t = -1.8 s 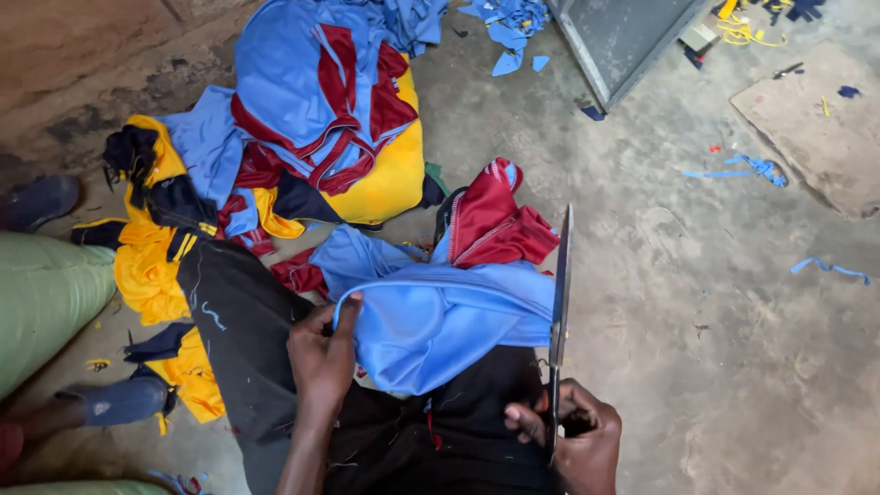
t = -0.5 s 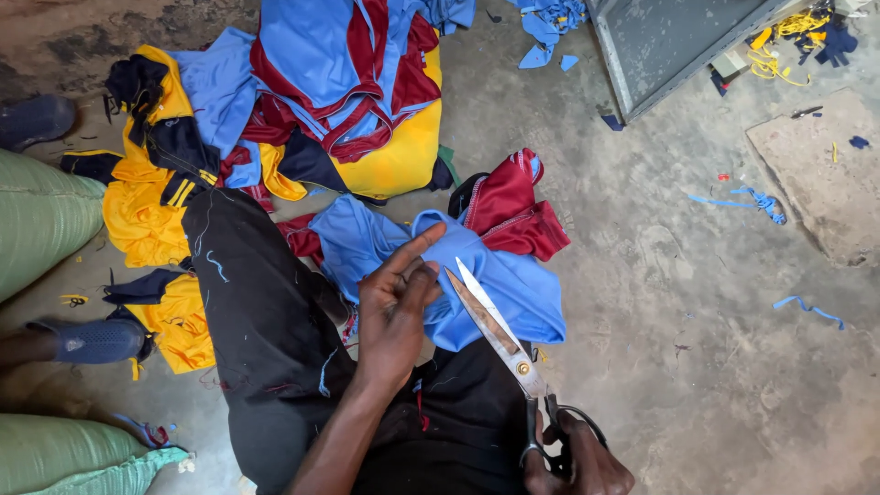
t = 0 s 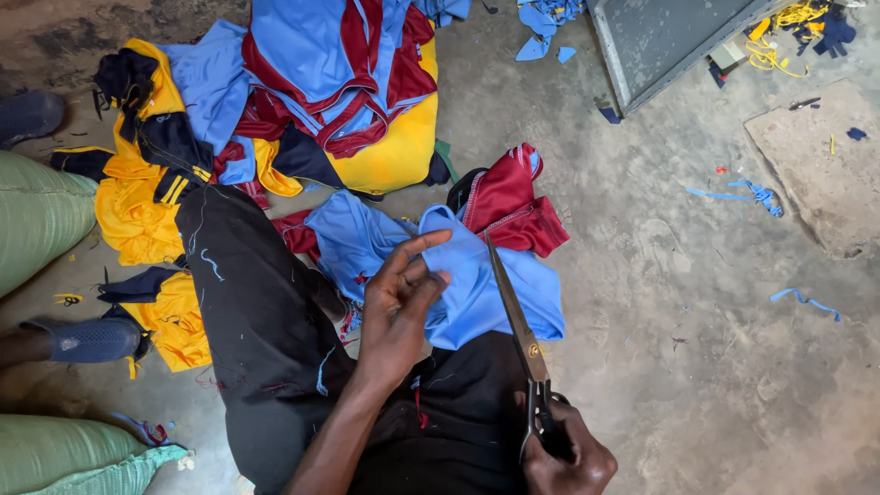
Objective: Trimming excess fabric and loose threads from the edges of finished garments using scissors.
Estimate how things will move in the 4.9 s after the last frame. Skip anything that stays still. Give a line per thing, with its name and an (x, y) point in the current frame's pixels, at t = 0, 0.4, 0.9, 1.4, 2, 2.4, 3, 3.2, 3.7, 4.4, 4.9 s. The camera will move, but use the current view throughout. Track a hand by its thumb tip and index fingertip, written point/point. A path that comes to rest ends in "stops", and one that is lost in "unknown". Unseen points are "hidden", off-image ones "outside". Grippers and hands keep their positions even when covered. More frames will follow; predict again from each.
large black-handled scissors: (531, 352) (539, 340) (569, 330) (517, 367) (497, 369) (492, 371) (520, 370) (456, 400) (553, 272) (515, 362) (554, 357)
light blue jersey with maroon trim: (488, 268) (484, 268) (445, 272) (488, 274) (494, 269) (501, 269) (468, 273) (457, 272) (446, 270) (492, 247) (493, 254)
left hand: (442, 274)/(450, 238) (422, 258)/(423, 274) (252, 235)/(259, 261) (367, 252)/(367, 292) (415, 278)/(392, 307) (422, 286)/(391, 313) (358, 282)/(348, 252) (292, 278)/(319, 250) (303, 255)/(301, 239) (457, 130)/(448, 134) (475, 280)/(468, 286)
right hand: (520, 402)/(528, 404) (535, 393)/(538, 388) (556, 390)/(563, 386) (556, 448)/(546, 411) (539, 439)/(538, 423) (533, 440)/(538, 412) (566, 446)/(549, 408) (525, 431)/(521, 430) (527, 338)/(555, 328) (502, 421)/(509, 407) (508, 425)/(516, 422)

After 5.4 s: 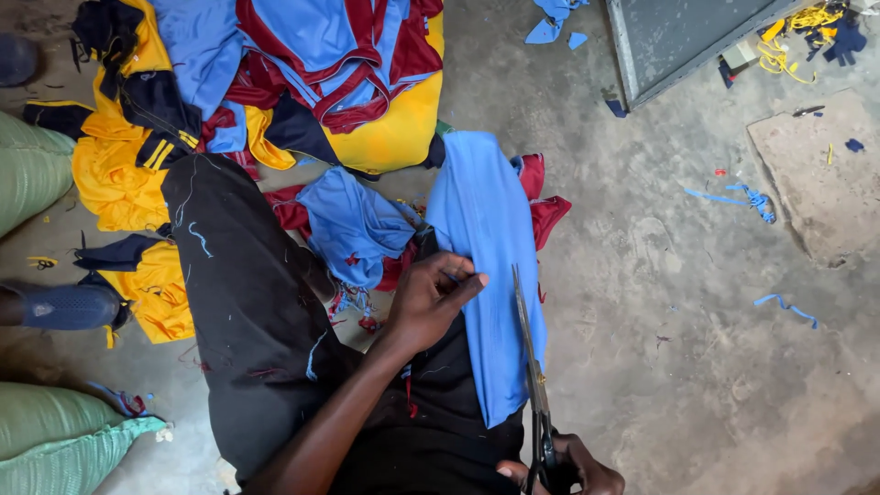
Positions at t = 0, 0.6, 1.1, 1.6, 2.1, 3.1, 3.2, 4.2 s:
large black-handled scissors: (536, 381) (526, 361) (518, 356) (517, 356) (516, 352) (512, 335) stops
left hand: (484, 278)/(476, 273) (492, 269)/(489, 220) (485, 277)/(481, 222) (489, 279)/(482, 223) (494, 287)/(489, 223) (491, 287)/(478, 206) (486, 275)/(482, 213) (497, 297)/(480, 205)
right hand: (495, 456)/(536, 452) (487, 440)/(540, 440) (483, 430)/(542, 448) (497, 423)/(529, 437) (489, 419)/(518, 444) (486, 407)/(531, 420) (489, 405)/(528, 422) (485, 411)/(531, 414)

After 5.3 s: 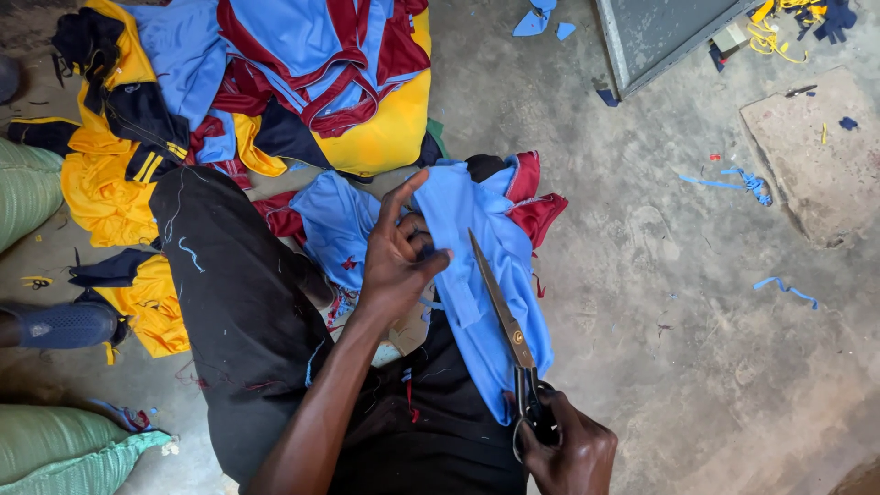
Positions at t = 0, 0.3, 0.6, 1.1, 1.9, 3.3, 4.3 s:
large black-handled scissors: (516, 338) (553, 334) (553, 339) (543, 357) (545, 354) (537, 345) (547, 352)
light blue jersey with maroon trim: (492, 261) (496, 267) (494, 272) (501, 278) stops
left hand: (454, 253)/(424, 174) (487, 238)/(481, 202) (474, 244)/(477, 223) (463, 240)/(466, 234) (492, 272)/(493, 267) (482, 270)/(469, 224) (468, 255)/(452, 233)
right hand: (508, 404)/(531, 408) (531, 399)/(551, 396) (535, 405)/(562, 400) (554, 426)/(575, 414) (554, 428)/(571, 408) (549, 415)/(560, 398) (529, 414)/(548, 419)

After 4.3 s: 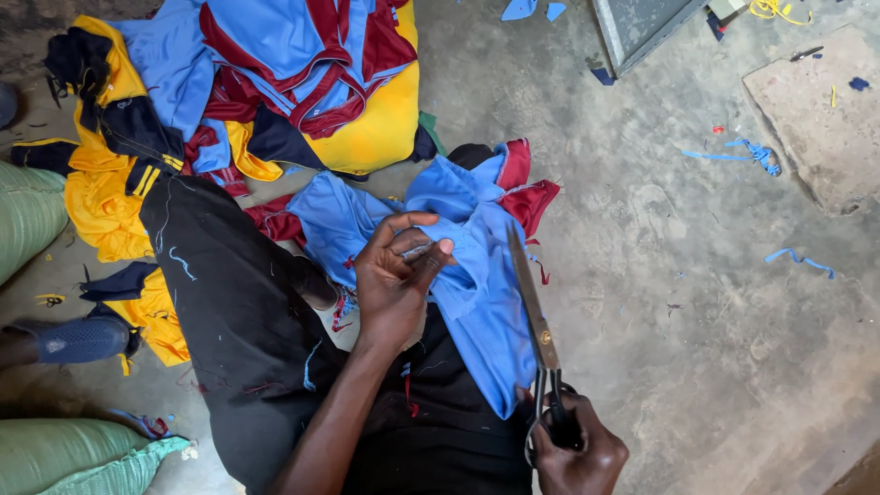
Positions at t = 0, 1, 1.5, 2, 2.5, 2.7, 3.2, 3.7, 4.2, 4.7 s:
large black-handled scissors: (542, 338) (535, 335) (546, 334) (539, 349) (549, 326) (514, 315) (633, 293) (594, 316) (585, 310) (670, 335)
light blue jersey with maroon trim: (484, 268) (477, 274) (484, 272) (484, 273) (488, 273) (473, 266) (462, 259) (467, 271) (501, 296) (552, 387)
left hand: (451, 245)/(434, 224) (465, 259)/(457, 225) (466, 256)/(471, 241) (429, 236)/(434, 237) (451, 263)/(456, 226) (415, 225)/(422, 206) (325, 198)/(322, 210) (365, 226)/(352, 211) (535, 431)/(535, 422) (544, 330)/(542, 330)
right hand: (526, 401)/(545, 405) (550, 409)/(566, 390) (541, 392)/(564, 395) (553, 416)/(567, 401) (522, 386)/(553, 393) (494, 385)/(535, 370) (606, 367)/(624, 351) (563, 367)/(561, 365) (562, 353)/(555, 370) (610, 365)/(617, 377)

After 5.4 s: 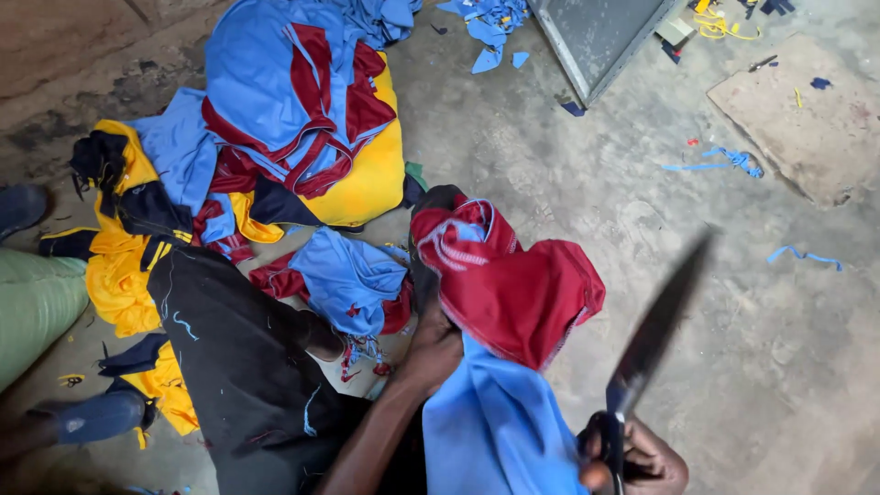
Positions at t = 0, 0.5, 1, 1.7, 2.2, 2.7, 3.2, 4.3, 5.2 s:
large black-handled scissors: (626, 385) (633, 322) (582, 323) (566, 370) (554, 358) (553, 363) (542, 352) (555, 357) (524, 259)
light blue jersey with maroon trim: (498, 344) (495, 352) (474, 357) (485, 368) (477, 368) (474, 371) (472, 367) (469, 371) (472, 364)
left hand: (483, 316)/(471, 268) (473, 327)/(463, 282) (394, 351)/(377, 319) (481, 284)/(480, 280) (464, 279)/(469, 279) (450, 285)/(449, 293) (429, 303)/(451, 289) (435, 328)/(443, 329) (422, 315)/(430, 280)
right hand: (575, 475)/(592, 456) (568, 364)/(587, 381) (584, 396)/(583, 377) (602, 443)/(607, 423) (583, 426)/(601, 414) (611, 441)/(602, 406) (598, 420)/(587, 397) (619, 433)/(603, 401) (546, 324)/(556, 300)

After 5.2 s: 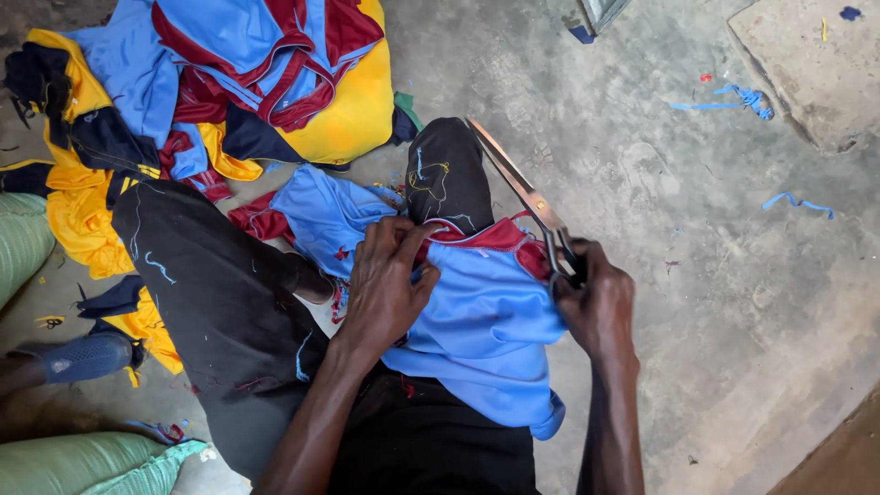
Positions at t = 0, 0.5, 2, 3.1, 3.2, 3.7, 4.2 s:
large black-handled scissors: (539, 208) (822, 167) (507, 356) (501, 350) (501, 351) (544, 349) (575, 384)
light blue jersey with maroon trim: (478, 319) (492, 241) (450, 253) stops
left hand: (427, 267)/(436, 229) (391, 143)/(421, 133) (409, 304)/(407, 304) (410, 298)/(408, 298) (412, 299)/(407, 298) (390, 296)/(401, 279) (422, 331)/(441, 318)
right hand: (558, 279)/(571, 254) (677, 143)/(776, 192) (569, 405)/(565, 403) (569, 403)/(559, 408) (580, 431)/(561, 414) (618, 426)/(600, 400) (642, 435)/(637, 432)

